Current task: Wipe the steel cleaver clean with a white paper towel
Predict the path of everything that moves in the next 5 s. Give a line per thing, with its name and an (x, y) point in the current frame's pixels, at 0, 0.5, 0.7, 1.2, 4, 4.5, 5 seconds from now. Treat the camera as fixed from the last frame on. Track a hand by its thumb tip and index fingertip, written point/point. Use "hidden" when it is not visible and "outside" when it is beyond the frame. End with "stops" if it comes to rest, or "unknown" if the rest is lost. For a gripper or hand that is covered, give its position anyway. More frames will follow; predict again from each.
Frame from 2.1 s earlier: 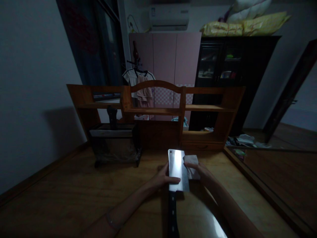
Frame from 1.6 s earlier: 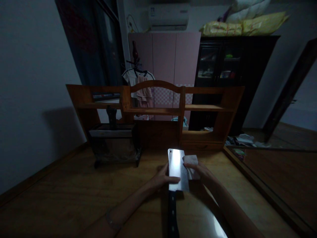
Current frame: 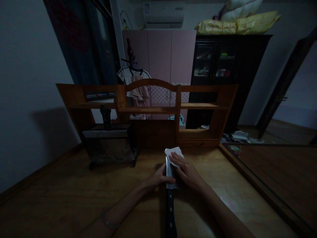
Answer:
white paper towel: (174, 155) (172, 157) (174, 157) (177, 156) (184, 158) (166, 152) (165, 159)
right hand: (178, 169)/(170, 156) (176, 170)/(170, 153) (177, 167)/(172, 153) (179, 161)/(176, 152) (193, 157)/(182, 150) (175, 160)/(166, 150) (169, 160)/(165, 159)

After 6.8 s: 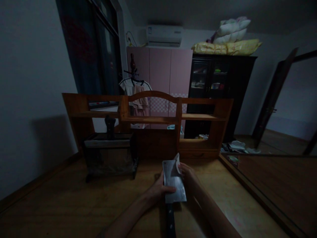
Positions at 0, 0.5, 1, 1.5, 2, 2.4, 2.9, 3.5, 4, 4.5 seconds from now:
white paper towel: (176, 166) (179, 161) (182, 163) (185, 164) (182, 163) stops

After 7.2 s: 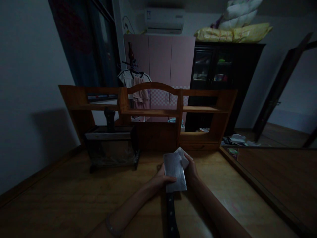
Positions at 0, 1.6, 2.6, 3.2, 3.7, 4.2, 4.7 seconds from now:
right hand: (184, 154)/(178, 156) (184, 154)/(175, 157) (183, 155)/(176, 156) (183, 155)/(177, 154) (185, 153)/(178, 154) (187, 153)/(181, 154) (181, 156)/(178, 148)

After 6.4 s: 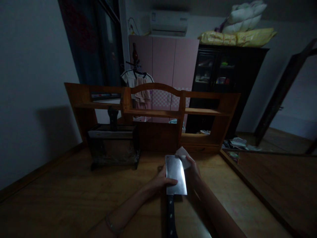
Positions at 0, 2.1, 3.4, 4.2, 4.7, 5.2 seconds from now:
white paper towel: (183, 157) hidden (174, 159) stops

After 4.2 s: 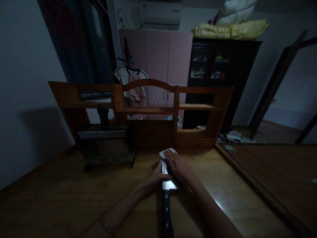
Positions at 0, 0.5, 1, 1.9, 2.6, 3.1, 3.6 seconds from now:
white paper towel: (167, 155) (167, 155) (168, 155) (174, 155) (166, 153) (166, 155) (162, 166)
left hand: (172, 177)/(169, 157) (172, 178)/(169, 156) (172, 178)/(170, 159) (172, 176)/(169, 158) (172, 179)/(169, 157) (164, 156)/(171, 159) (159, 154)/(168, 161)
right hand: (167, 161)/(163, 152) (168, 161)/(163, 152) (168, 160)/(162, 153) (174, 157)/(170, 151) (166, 162)/(160, 155) (168, 162)/(159, 160) (170, 161)/(160, 171)

